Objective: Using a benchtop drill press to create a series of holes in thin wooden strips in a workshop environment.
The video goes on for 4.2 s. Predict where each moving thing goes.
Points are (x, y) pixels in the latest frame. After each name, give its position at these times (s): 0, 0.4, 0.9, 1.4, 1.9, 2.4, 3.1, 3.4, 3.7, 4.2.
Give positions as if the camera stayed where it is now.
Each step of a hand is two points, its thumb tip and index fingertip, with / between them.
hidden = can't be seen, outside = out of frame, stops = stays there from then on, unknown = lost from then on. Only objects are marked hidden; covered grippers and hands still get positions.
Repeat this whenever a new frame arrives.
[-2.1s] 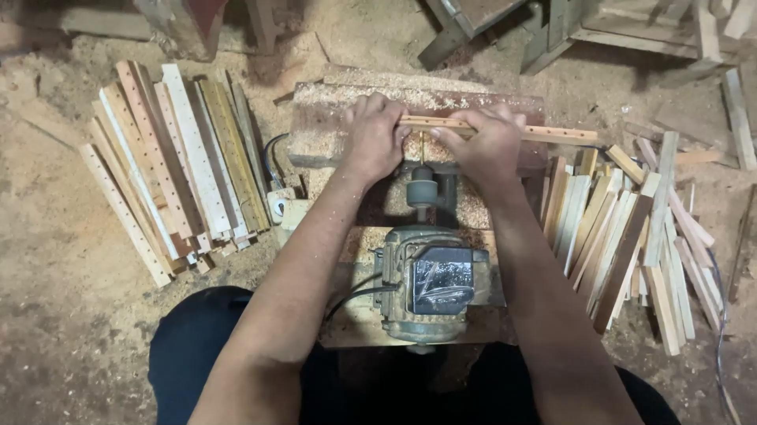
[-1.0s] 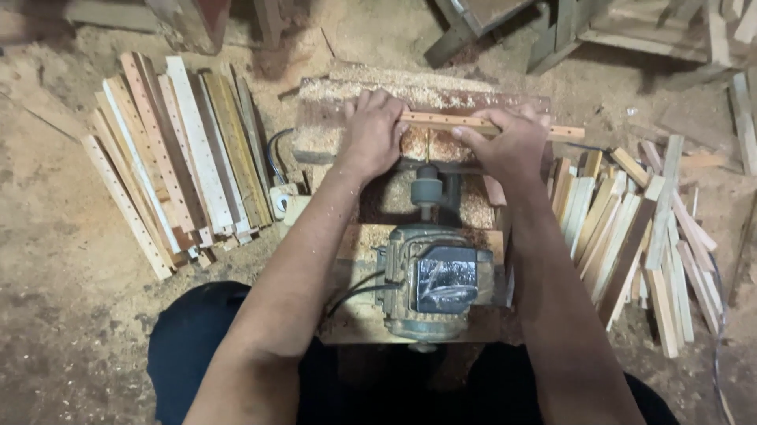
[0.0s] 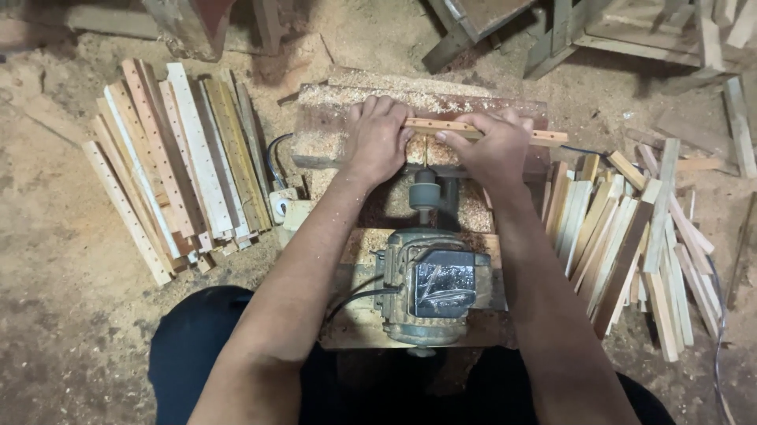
orange-tan wooden strip with holes: (466, 130) (464, 130) (457, 129) (444, 127) (442, 129) (430, 123) (428, 128) (418, 120) (410, 124) (408, 126)
right hand: (437, 139)/(452, 125) (436, 139)/(450, 128) (439, 139)/(455, 117) (450, 140)/(465, 126) (449, 140)/(465, 124) (454, 139)/(468, 121) (455, 138)/(472, 128) (460, 137)/(472, 120) (453, 140)/(466, 121) (456, 141)/(468, 127)

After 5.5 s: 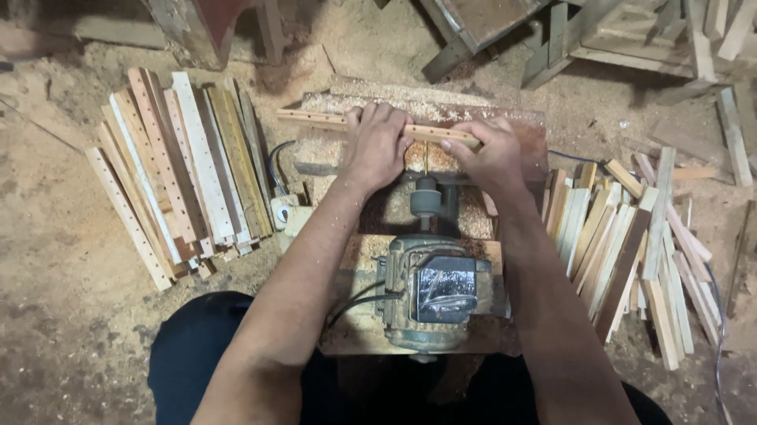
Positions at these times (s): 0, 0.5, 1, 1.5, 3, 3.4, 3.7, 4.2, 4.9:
orange-tan wooden strip with holes: (381, 126) (377, 128) (360, 124) (358, 126) (340, 125) (332, 149) (273, 145) (196, 153) (187, 155)
left hand: (412, 144)/(407, 133) (411, 142)/(404, 137) (412, 141)/(406, 132) (410, 143)/(402, 137) (409, 142)/(403, 133) (344, 154)/(346, 145) (267, 153)/(269, 145) (173, 160)/(174, 156) (187, 127)/(199, 123)
right hand: (447, 148)/(455, 132) (445, 147)/(453, 135) (444, 146)/(450, 132) (445, 146)/(448, 134) (441, 146)/(443, 134) (432, 127)/(431, 111) (304, 173)/(293, 159) (200, 188)/(192, 193) (221, 155)/(221, 152)

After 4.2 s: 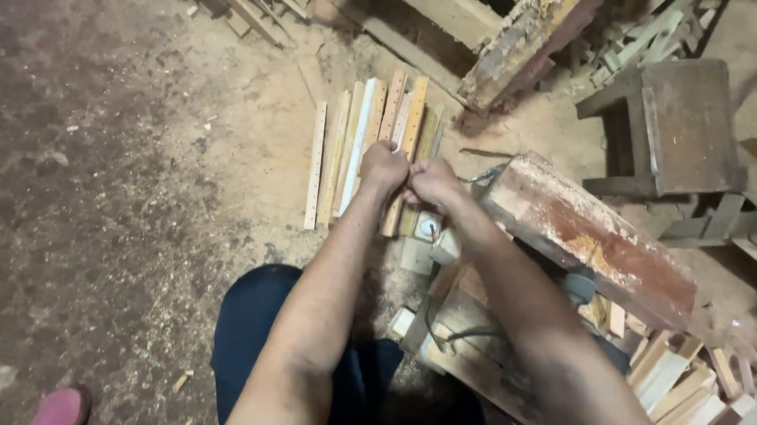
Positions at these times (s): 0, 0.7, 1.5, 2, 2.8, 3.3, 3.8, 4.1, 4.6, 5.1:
pale pink wooden strip: hidden hidden hidden hidden hidden outside (649, 256) (651, 267) (678, 283) (678, 288)
left hand: (402, 152)/(397, 148) (455, 143)/(452, 142) outside/(750, 362) outside/(694, 418) outside (752, 374)/outside (575, 225)/(581, 213) (576, 233)/(587, 227) (592, 241)/(602, 232) (594, 246)/(604, 236)
right hand: (412, 182)/(402, 182) (441, 168)/(439, 166) (691, 395)/(681, 402) (637, 389)/(631, 403) (694, 420)/outside outside (674, 266)/(657, 269) (624, 257)/(637, 255) (629, 269)/(646, 257) (628, 270)/(644, 262)

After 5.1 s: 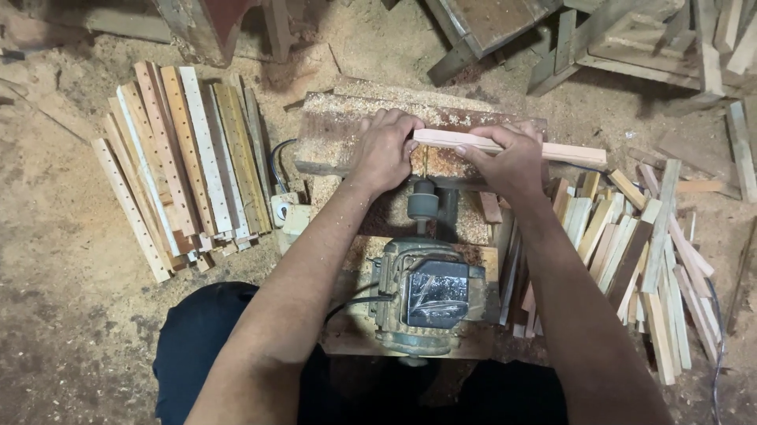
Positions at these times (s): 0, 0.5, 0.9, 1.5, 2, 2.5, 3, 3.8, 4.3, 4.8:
pale pink wooden strip: (509, 148) (508, 151) (503, 147) (494, 148) (479, 143) (478, 146) (460, 142) (452, 137) (444, 138) (433, 136)
left hand: (417, 147)/(421, 132) (417, 147)/(421, 134) (419, 148)/(419, 132) (412, 149)/(409, 139) (398, 142)/(395, 131) (396, 145)/(392, 134) (409, 145)/(404, 131) (394, 138)/(390, 127) (408, 144)/(400, 133) (407, 144)/(404, 129)
right hand: (459, 154)/(471, 137) (459, 156)/(470, 140) (451, 150)/(463, 135) (443, 154)/(454, 137) (457, 156)/(474, 134) (456, 156)/(471, 136) (442, 151)/(458, 134) (464, 146)/(481, 123) (458, 157)/(474, 137) (461, 151)/(475, 130)

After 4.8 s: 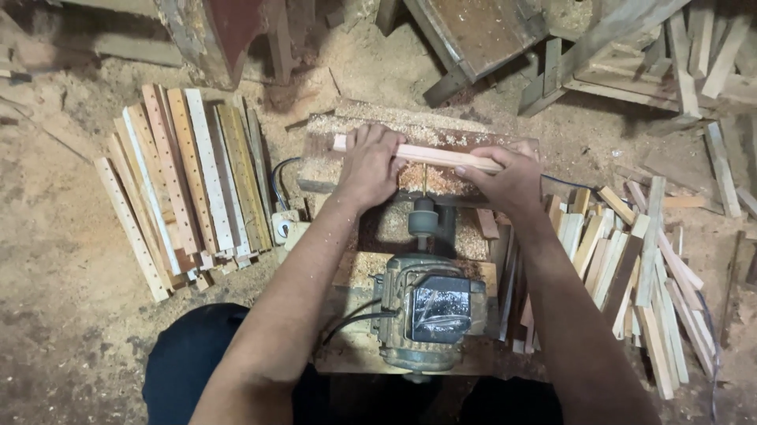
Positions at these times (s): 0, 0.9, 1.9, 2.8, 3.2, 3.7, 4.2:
pale pink wooden strip: (431, 156) (422, 154) (399, 150) (386, 150) (377, 149) (374, 148) (362, 146)
right hand: (457, 170)/(470, 150) (456, 173)/(469, 150) (450, 170)/(461, 149) (448, 172)/(458, 149) (444, 173)/(452, 155) (442, 175)/(453, 153) (440, 172)/(446, 155)

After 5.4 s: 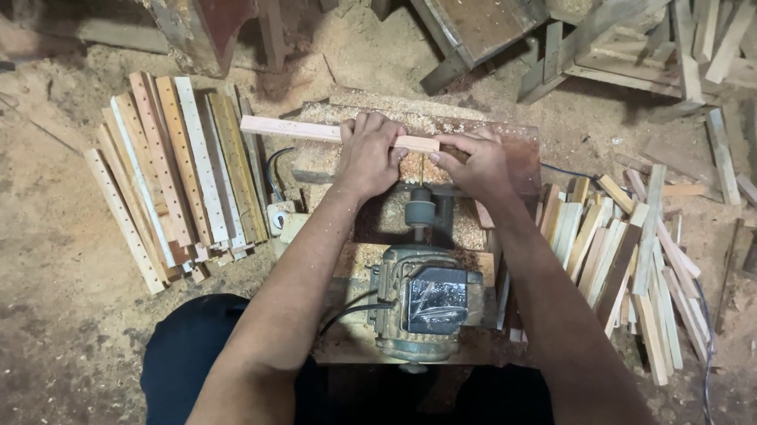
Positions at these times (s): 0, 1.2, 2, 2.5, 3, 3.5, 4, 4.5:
pale pink wooden strip: (339, 135) (465, 147) (503, 155) (502, 157) (489, 153) (489, 157) (478, 153) (475, 155)
right hand: (435, 159)/(438, 142) (437, 155)/(443, 136) (443, 159)/(455, 149) (441, 160)/(455, 146) (446, 160)/(460, 146) (448, 161)/(460, 148) (433, 157)/(447, 146) (430, 158)/(443, 149)

